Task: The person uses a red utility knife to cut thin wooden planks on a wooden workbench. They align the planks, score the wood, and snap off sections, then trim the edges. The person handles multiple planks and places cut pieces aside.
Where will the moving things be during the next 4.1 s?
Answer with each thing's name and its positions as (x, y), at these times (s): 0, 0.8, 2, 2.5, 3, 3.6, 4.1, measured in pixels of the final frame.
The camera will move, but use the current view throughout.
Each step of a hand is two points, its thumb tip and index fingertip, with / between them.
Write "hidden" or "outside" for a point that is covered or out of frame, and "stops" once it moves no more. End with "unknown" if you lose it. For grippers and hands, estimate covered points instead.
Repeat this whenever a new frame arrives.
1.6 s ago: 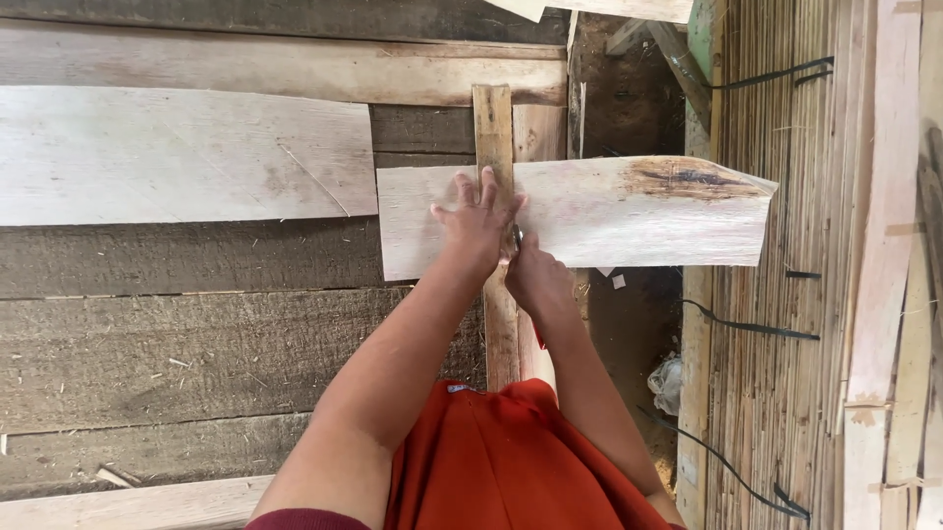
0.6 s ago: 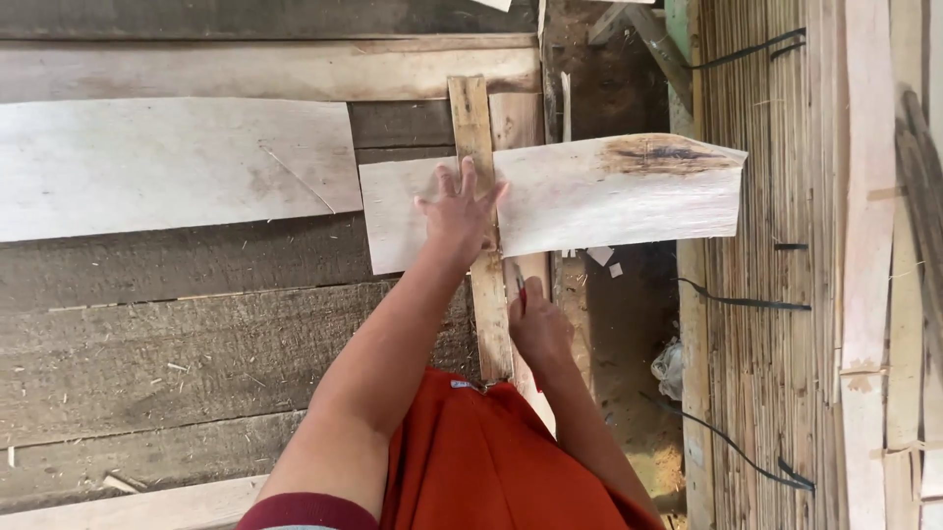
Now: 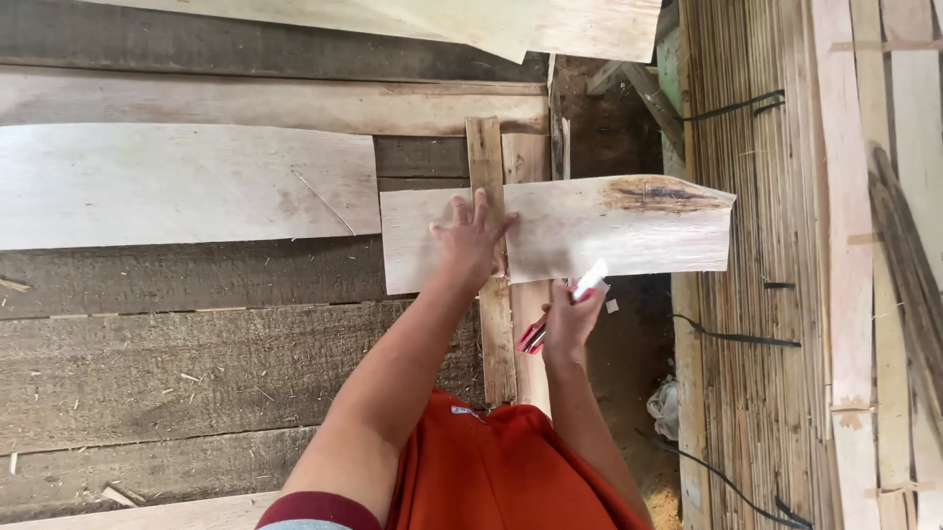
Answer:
red utility knife: (545, 321) (588, 318) (502, 322) (511, 307) (452, 352) (485, 280) (480, 270)
narrow wooden straightedge: (492, 262) (490, 269) (483, 272) (510, 258) (374, 361) (339, 341) (339, 341)
small square white veneer piece: (426, 240) (421, 238) (442, 226) (442, 226) (442, 226) (448, 231) (449, 223)
white veneer plank with dark knot: (619, 228) (643, 218) (309, 401) (287, 396) stops
left hand: (496, 267)/(511, 215) (491, 267)/(481, 212) (306, 323)/(313, 315) (385, 280)/(392, 268) (365, 273)/(376, 257) (412, 291)/(395, 250) (413, 278)/(407, 247)
right hand: (559, 284)/(572, 289) (600, 271)/(624, 277) (478, 333)/(502, 317) (507, 316)/(515, 311) (441, 360)/(441, 351) (474, 288)/(475, 242) (480, 278)/(476, 235)

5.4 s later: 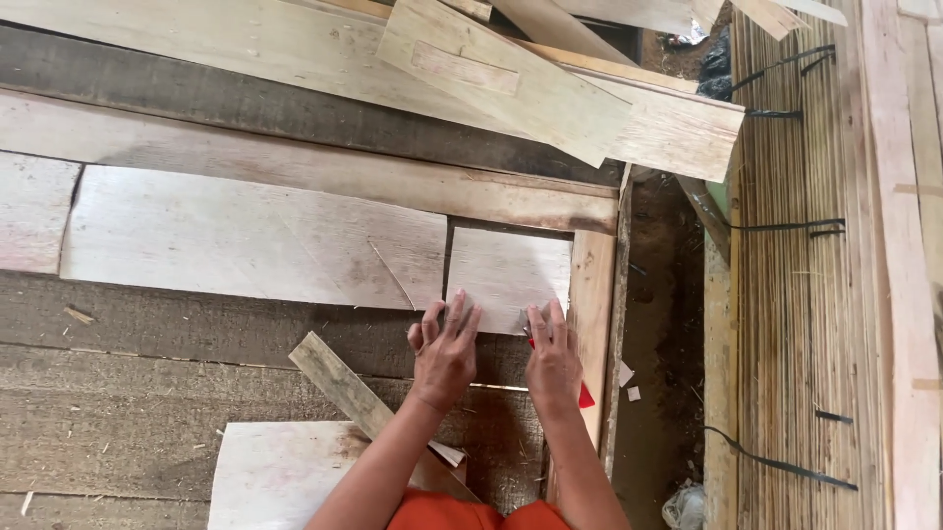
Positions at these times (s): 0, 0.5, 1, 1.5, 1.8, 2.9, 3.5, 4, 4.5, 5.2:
red utility knife: (530, 337) (527, 333) (527, 332) (563, 318) (569, 320) (562, 326) (567, 307) (567, 306) (568, 312) (569, 315)
left hand: (467, 332)/(477, 310) (462, 332)/(479, 309) (463, 331)/(477, 304) (528, 312)/(520, 276) (527, 312)/(522, 274) (536, 330)/(523, 275) stops
right hand: (540, 350)/(531, 310) (540, 346)/(529, 306) (538, 344)/(526, 302) (567, 331)/(567, 291) (569, 324)/(572, 289) (569, 337)/(562, 296) (577, 319)/(576, 275) (576, 321)/(575, 275) (573, 323)/(564, 283) (572, 325)/(564, 284)

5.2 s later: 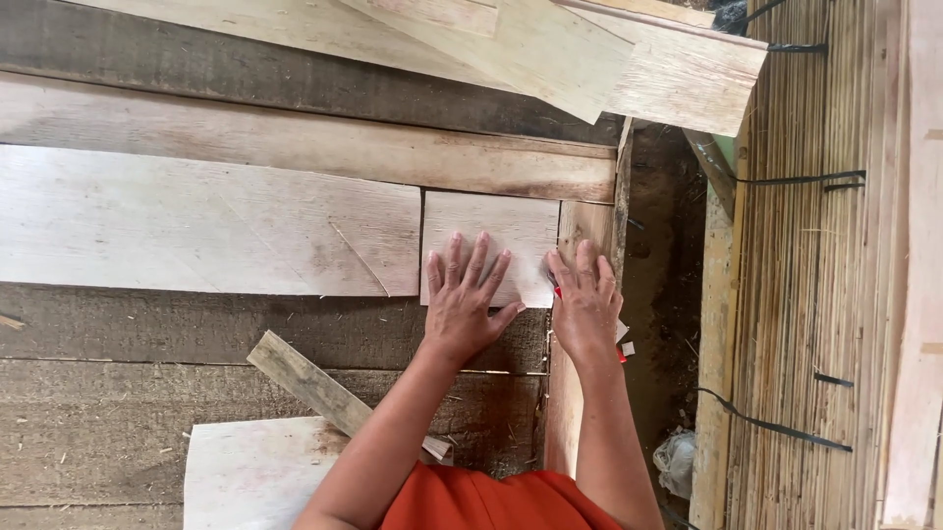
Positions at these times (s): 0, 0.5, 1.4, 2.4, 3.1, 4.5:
red utility knife: (557, 290) (564, 285) (536, 289) (491, 293) stops
left hand: (521, 308)/(509, 251) (521, 306)/(509, 251) (498, 290)/(503, 245) (386, 209)/(368, 170) stops
right hand: (561, 301)/(551, 257) (566, 299)/(553, 255) (533, 290)/(527, 258) (463, 314)/(477, 258) stops

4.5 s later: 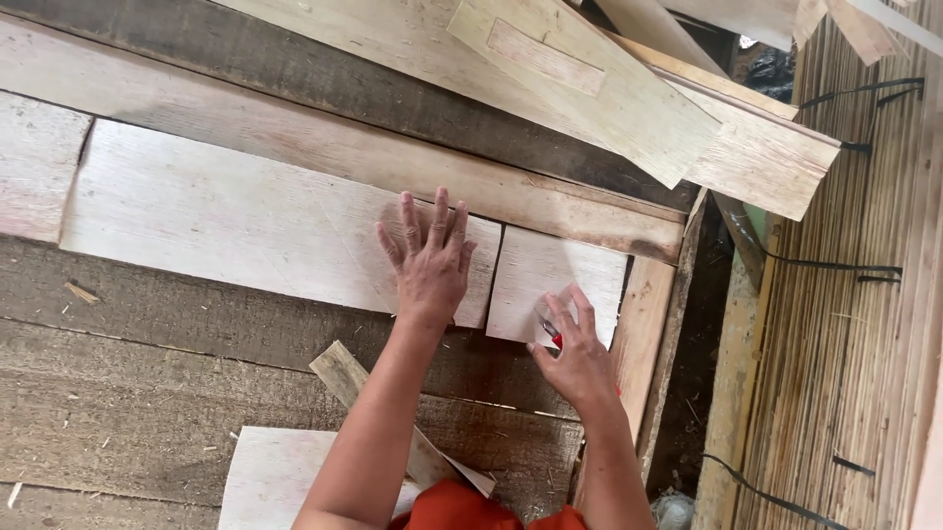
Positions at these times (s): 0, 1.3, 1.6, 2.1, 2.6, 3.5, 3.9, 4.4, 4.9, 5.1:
red utility knife: (556, 337) (528, 509) (526, 502) (603, 335) (698, 188) (660, 346) (574, 415) (501, 434) (420, 416) (388, 405)
narrow wooden straightedge: (408, 445) (437, 477) (430, 486) (415, 451) stops
white veneer plank with dark knot: (295, 483) (362, 470) (365, 469) (327, 460) (327, 460) (327, 460) (327, 460) (352, 502) (228, 520) (228, 520)
yellowish rectangular veneer plank: (584, 77) (584, 77) (584, 77) (584, 77) (588, 65) (570, 160) (462, 353) (408, 440) (316, 418) (311, 420)
left hand: (473, 241)/(465, 203) (393, 496)/(366, 436) (376, 447)/(362, 426) (554, 349)/(556, 324) (648, 187)/(629, 168) (589, 216)/(570, 196) (493, 442)/(485, 413) (280, 451)/(242, 447) (140, 388)/(137, 353) (211, 409)/(165, 381)
right hand: (529, 350)/(547, 297) (470, 500)/(477, 448) (490, 502)/(497, 453) (582, 337)/(585, 316) (674, 179)/(682, 180) (661, 303)/(679, 262) (548, 425)/(548, 387) (488, 455)/(484, 445) (399, 424)/(405, 415) (367, 424)/(387, 403)

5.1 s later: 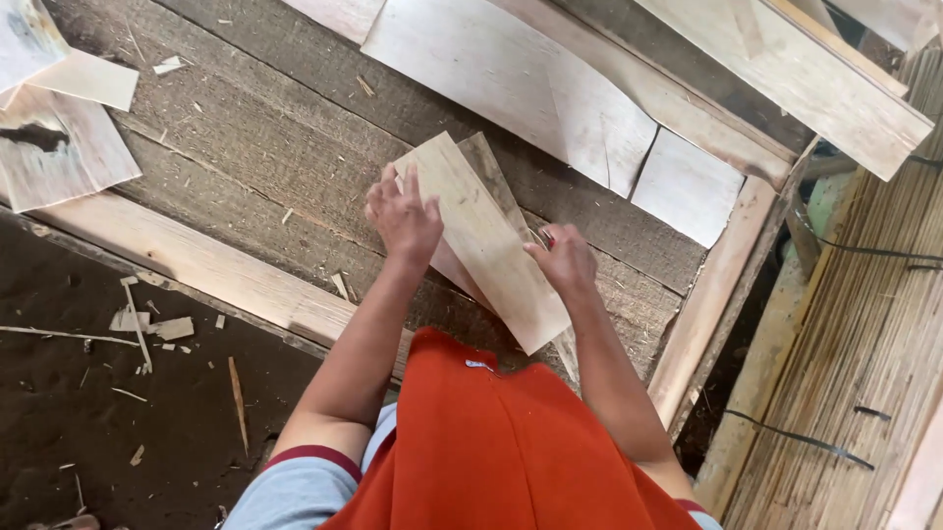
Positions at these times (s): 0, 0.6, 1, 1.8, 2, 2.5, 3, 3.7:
red utility knife: (548, 241) (531, 217) (568, 201) (548, 229) (543, 235) (576, 214) (649, 278) (517, 237)
narrow wooden straightedge: (523, 243) (525, 247) (550, 240) (584, 287) stops
white veneer plank with dark knot: (454, 268) (429, 248) (428, 249) (433, 246) (435, 227) (457, 218) (462, 221) (432, 271)
yellowish rectangular veneer plank: (482, 243) (479, 241) (479, 241) (483, 245) (489, 225) (530, 205) (597, 213) (476, 248)
left hand: (433, 200)/(413, 168) (484, 272)/(450, 230) (484, 271)/(449, 231) (400, 211)/(386, 194) (391, 183)/(365, 154) (456, 231)/(469, 207) (547, 224)/(549, 221) (401, 214)/(389, 192)
right hand: (530, 251)/(544, 242) (517, 231)/(521, 221) (563, 211)/(558, 204) (490, 285)/(511, 226) (527, 250)/(532, 237) (558, 222)/(565, 215) (624, 242)/(632, 225) (508, 251)/(507, 249)

